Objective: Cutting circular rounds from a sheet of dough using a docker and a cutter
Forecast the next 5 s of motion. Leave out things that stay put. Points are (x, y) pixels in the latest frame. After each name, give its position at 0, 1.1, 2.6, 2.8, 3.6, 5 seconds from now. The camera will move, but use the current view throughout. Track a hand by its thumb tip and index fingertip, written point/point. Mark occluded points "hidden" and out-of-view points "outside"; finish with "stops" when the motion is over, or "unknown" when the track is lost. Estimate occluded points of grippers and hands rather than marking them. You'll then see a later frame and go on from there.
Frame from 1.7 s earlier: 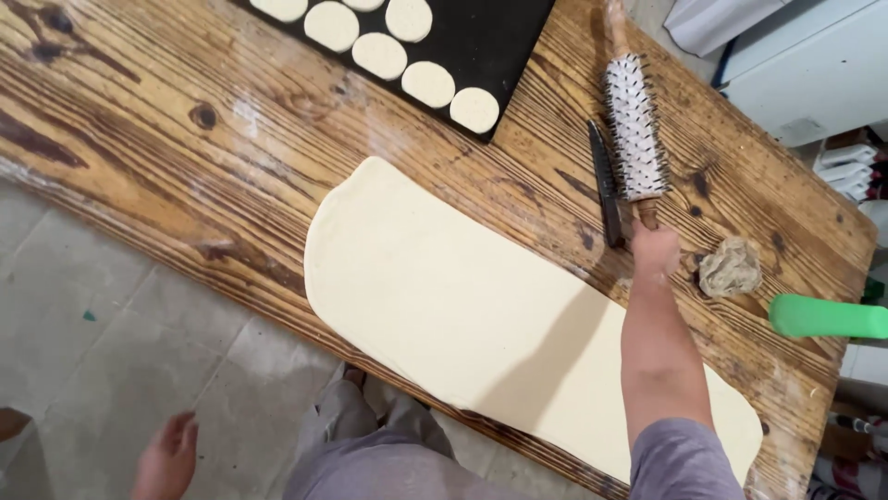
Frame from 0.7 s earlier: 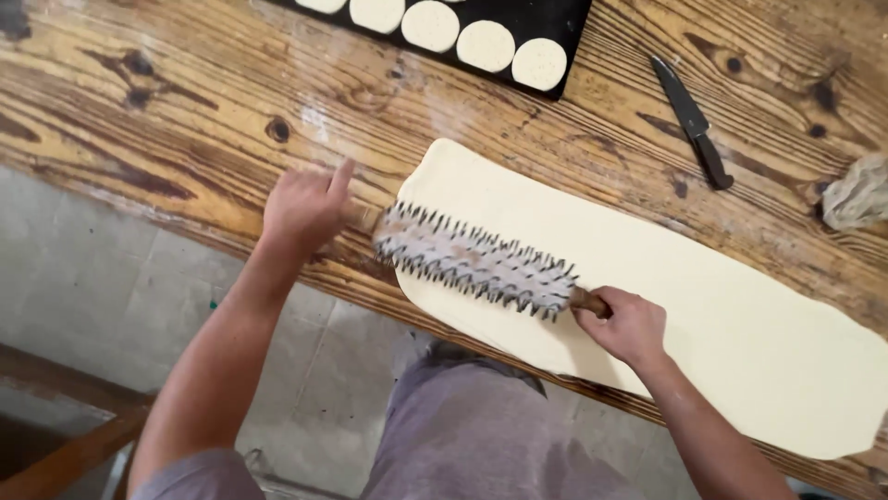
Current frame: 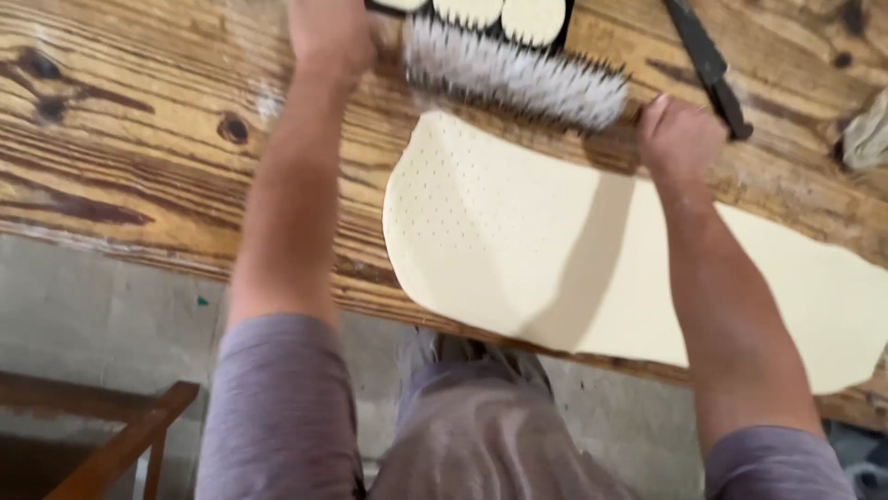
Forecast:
spiked dough docker roller with wooden handles: (516, 75) (602, 334) (614, 399) (689, 348) (756, 236) outside
left hand: (354, 36)/(349, 24) (500, 303)/(480, 296) (493, 371)/(482, 377) (598, 314)/(587, 308) (671, 195)/(670, 200) (831, 164)/(813, 181)
right hand: (663, 98)/(666, 137) (712, 339)/(711, 358) (731, 394)/(731, 406) (785, 360)/(782, 376) (852, 273)/(843, 285) outside

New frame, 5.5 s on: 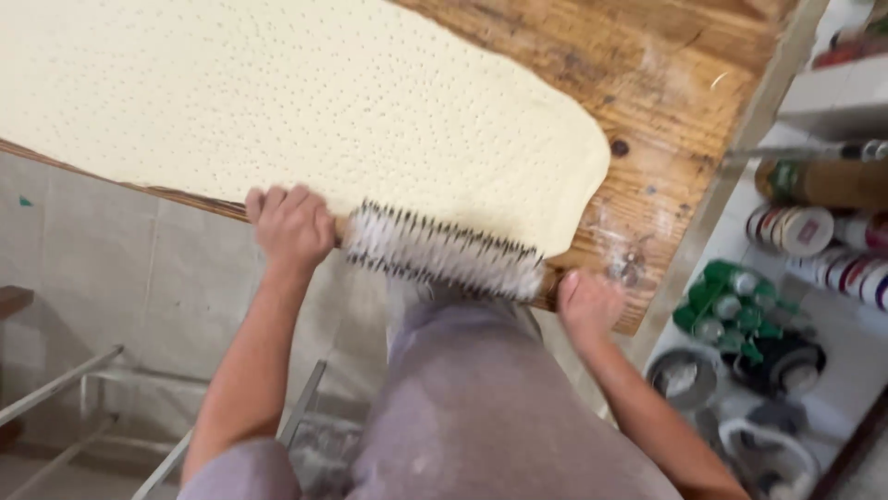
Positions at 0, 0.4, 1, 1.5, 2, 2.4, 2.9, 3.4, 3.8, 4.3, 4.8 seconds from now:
spiked dough docker roller with wooden handles: (444, 253) (489, 246) (612, 79) (506, 267) (523, 265) (396, 156) (108, 23) outside outside (52, 54) outside
left hand: (323, 203)/(317, 213) (369, 197)/(357, 209) outside (394, 226)/(385, 230) (435, 387)/(422, 393) (332, 298)/(318, 303) (41, 199)/(19, 203) outside outside outside outside
right hand: (570, 272)/(573, 290) (632, 273)/(631, 296) (740, 132)/(733, 162) (634, 279)/(634, 296) (618, 158)/(638, 166) (378, 5)/(404, 19) outside outside outside (188, 66)/(209, 105) outside

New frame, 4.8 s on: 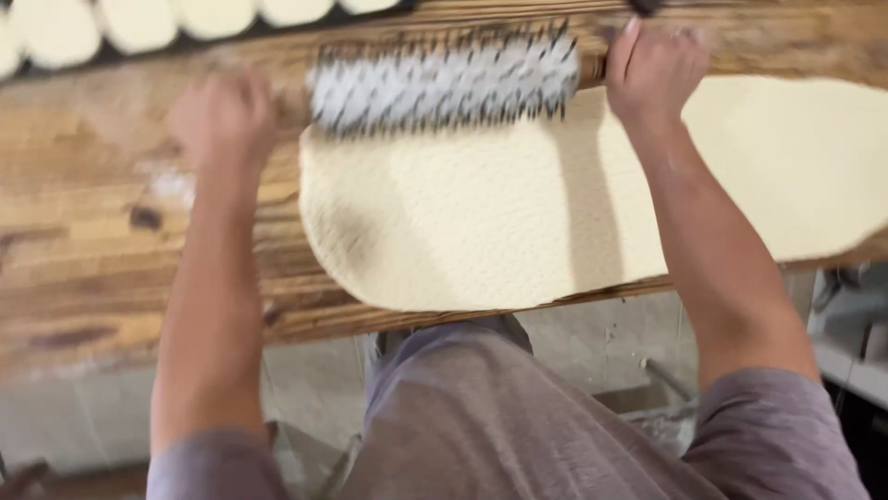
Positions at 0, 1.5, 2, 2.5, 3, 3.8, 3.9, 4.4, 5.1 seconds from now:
spiked dough docker roller with wooden handles: (444, 83) (680, 13) outside outside outside stops
green plastic cup: outside outside outside hidden hidden hidden hidden hidden (624, 52)
right hand: (633, 19)/(633, 65) (762, 120)/(725, 155) (714, 47)/(751, 36) (745, 20)/outside (473, 267)/(466, 227) (880, 51)/outside outside unknown

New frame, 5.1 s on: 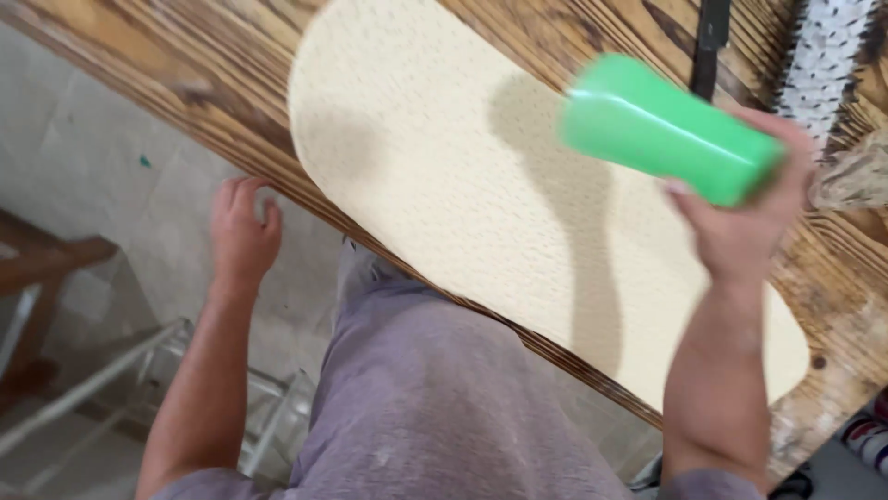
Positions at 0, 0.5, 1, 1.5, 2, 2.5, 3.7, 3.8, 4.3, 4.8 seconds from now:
green plastic cup: (670, 131) outside outside (395, 7) (386, 2) (388, 3) (347, 79) (343, 76) (324, 66) (322, 62)
left hand: (269, 199)/(268, 181) (332, 67)/(323, 53) (409, 52)/outside outside outside outside (337, 60)/(331, 19) (327, 49)/(321, 12) (299, 33)/(309, 4) (309, 38)/(313, 20)
right hand: (671, 175)/(755, 121) outside outside outside outside outside (300, 25)/outside (301, 26)/outside (294, 23)/outside (281, 20)/(270, 20)

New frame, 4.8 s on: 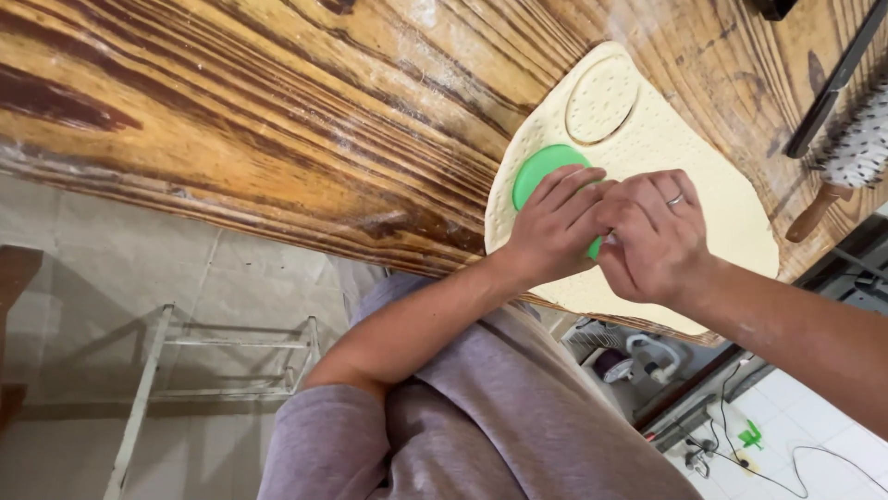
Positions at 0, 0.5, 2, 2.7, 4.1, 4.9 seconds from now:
green plastic cup: (566, 199) (571, 192) (614, 262) (579, 277) (574, 263) (646, 344)
left hand: (610, 221)/(618, 203) (608, 220)/(622, 199) (619, 301)/(654, 278) (618, 306)/(618, 292) (594, 296)/(602, 274) (671, 362)/(678, 349)
right hand: (612, 229)/(601, 230) (604, 235)/(597, 228) (671, 277)/(669, 264) (613, 302)/(607, 291) (575, 316)/(572, 308) (674, 374)/(681, 365)

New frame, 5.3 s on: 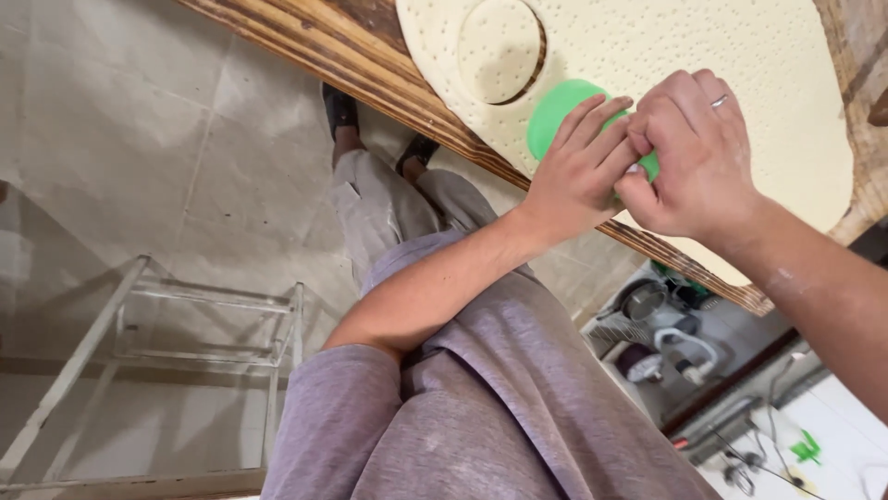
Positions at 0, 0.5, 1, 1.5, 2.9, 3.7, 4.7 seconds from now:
green plastic cup: (590, 135) (578, 124) (591, 118) (599, 129) (652, 2) outside outside
left hand: (639, 156)/(646, 142) (632, 185)/(652, 117) (631, 172)/(645, 133) (607, 187)/(637, 147) (701, 32)/outside (669, 18)/outside (639, 63)/outside
right hand: (641, 165)/(649, 144) (615, 146)/(616, 140) (630, 142)/(643, 127) (639, 159)/(640, 136) (729, 14)/outside (672, 18)/(663, 13) outside

